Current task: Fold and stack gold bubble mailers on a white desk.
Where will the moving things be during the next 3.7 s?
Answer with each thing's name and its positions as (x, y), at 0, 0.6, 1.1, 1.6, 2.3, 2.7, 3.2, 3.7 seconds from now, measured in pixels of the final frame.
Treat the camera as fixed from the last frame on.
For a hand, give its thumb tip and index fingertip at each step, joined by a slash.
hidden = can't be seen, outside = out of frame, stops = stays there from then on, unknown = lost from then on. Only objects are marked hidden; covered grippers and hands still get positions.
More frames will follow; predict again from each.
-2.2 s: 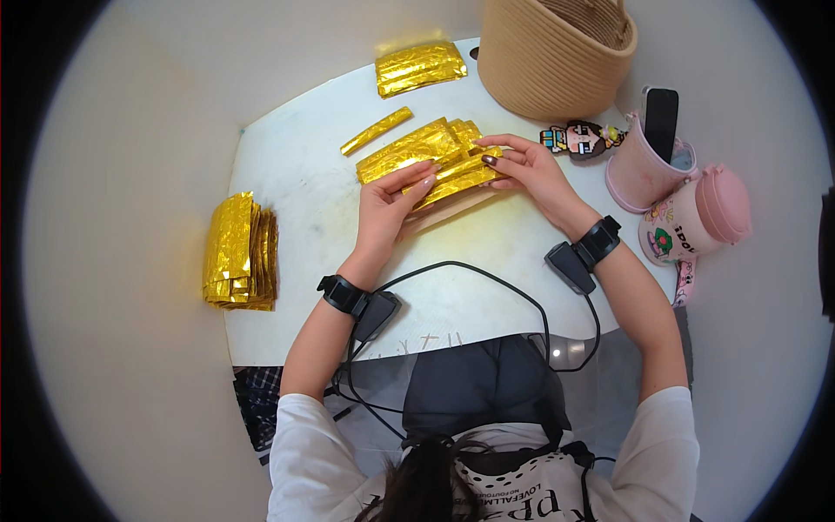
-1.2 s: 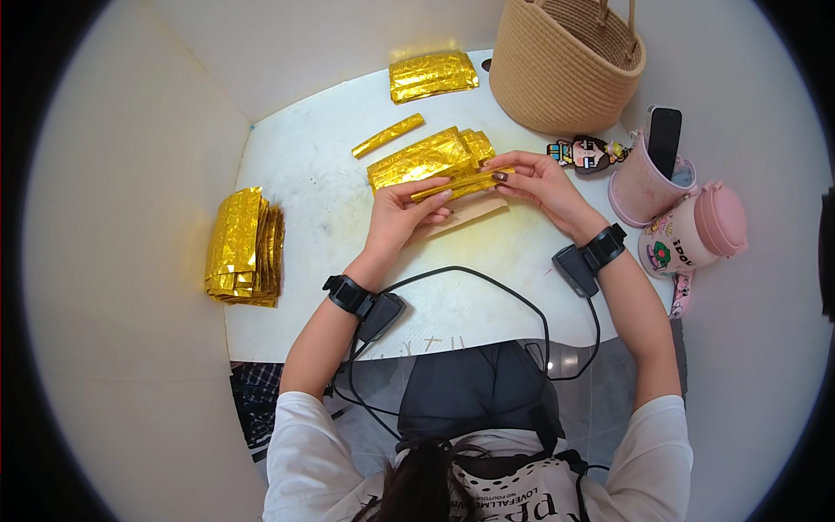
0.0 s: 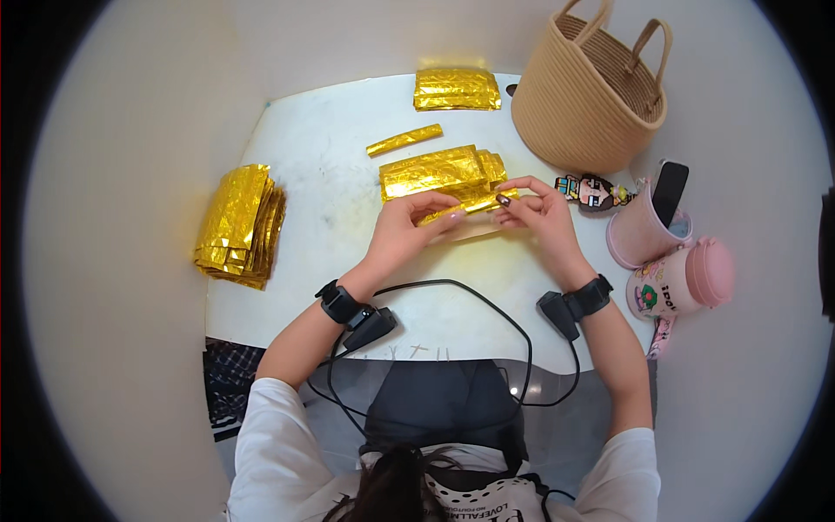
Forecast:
folded gold foil sheet: (470, 206) (473, 235) (459, 238) (461, 236) (459, 241) (459, 232) (460, 233) (469, 226)
left hand: (458, 218)/(457, 203) (470, 220)/(486, 220) (472, 218)/(486, 207) (472, 224)/(487, 212) (474, 228)/(485, 196) (469, 230)/(487, 194) (469, 235)/(490, 202) (467, 223)/(476, 208)
right hand: (507, 201)/(500, 189) (510, 208)/(515, 196) (498, 219)/(498, 205) (500, 212)/(494, 205) (500, 207)/(493, 205) (498, 210)/(492, 205) (495, 211)/(490, 208) (502, 204)/(501, 204)

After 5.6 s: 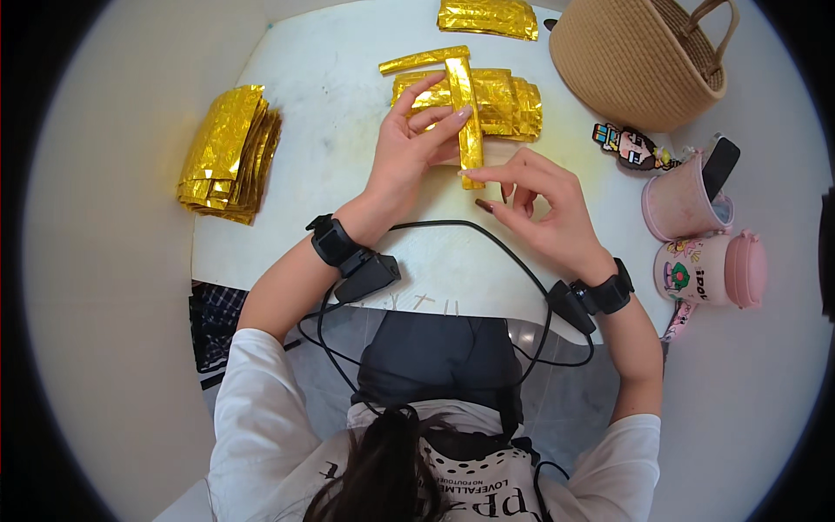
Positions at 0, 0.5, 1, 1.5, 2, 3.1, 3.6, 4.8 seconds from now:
folded gold foil sheet: (466, 123) (467, 134) (472, 130) (476, 140) (479, 147) (478, 160) (484, 157) (481, 147)
left hand: (464, 116)/(449, 85) (464, 121)/(430, 78) (466, 120)/(445, 87) (482, 137)/(479, 114) (486, 149)/(492, 135) (481, 153)/(486, 155) (484, 155)/(494, 146) (474, 138)/(470, 150)
right hand: (495, 208)/(476, 180) (504, 194)/(485, 175) (519, 174)/(503, 153) (526, 163)/(512, 146) (538, 156)/(521, 135) (535, 172)/(520, 156) (534, 171)/(515, 152) (540, 162)/(536, 145)

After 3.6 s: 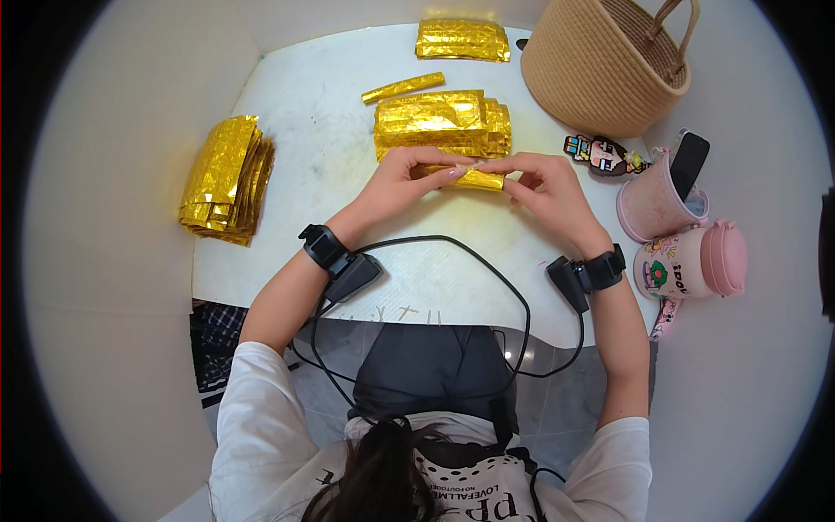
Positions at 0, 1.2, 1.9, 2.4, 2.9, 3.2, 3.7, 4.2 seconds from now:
left hand: (458, 174)/(469, 165) (449, 159)/(446, 170) (455, 163)/(460, 171) (451, 166)/(465, 186) (471, 200)/(479, 176) (476, 202)/(488, 177) (474, 204)/(488, 177) (477, 207)/(484, 184)
right hand: (507, 185)/(487, 169) (510, 177)/(506, 161) (497, 191)/(502, 180) (498, 186)/(503, 174) (502, 179)/(511, 171) (510, 169)/(521, 161) (503, 173)/(502, 161) (501, 173)/(500, 166)

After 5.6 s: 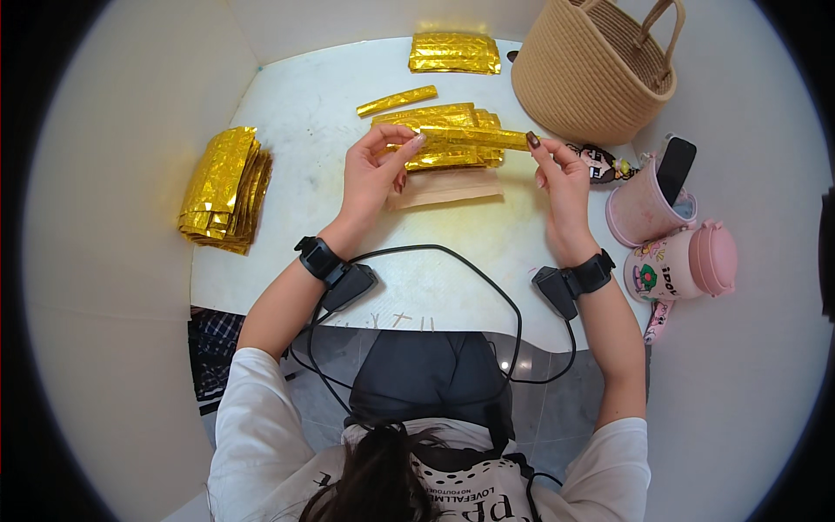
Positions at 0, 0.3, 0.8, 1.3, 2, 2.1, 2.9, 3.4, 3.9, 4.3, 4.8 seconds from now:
folded gold foil sheet: (470, 137) (464, 140) (463, 145) (458, 136) (480, 156) (479, 156) (468, 162) (464, 178) (463, 179) (465, 167) (459, 163)
left hand: (417, 141)/(413, 137) (420, 145)/(421, 144) (422, 149)/(424, 154) (408, 139)/(407, 154) (427, 153)/(421, 166) (426, 153)/(423, 154) (433, 160)/(441, 151) (447, 177)/(456, 167) (448, 175)/(457, 168) (439, 161)/(448, 155) (426, 154)/(437, 149)
right hand: (532, 142)/(528, 144) (529, 146)/(522, 147) (528, 145)/(521, 151) (526, 144)/(534, 124) (510, 163)/(505, 149) (508, 163)/(504, 150) (507, 159)/(500, 150) (491, 178)/(484, 164) (488, 182)/(481, 171) (495, 173)/(491, 162) (511, 158)/(501, 152)

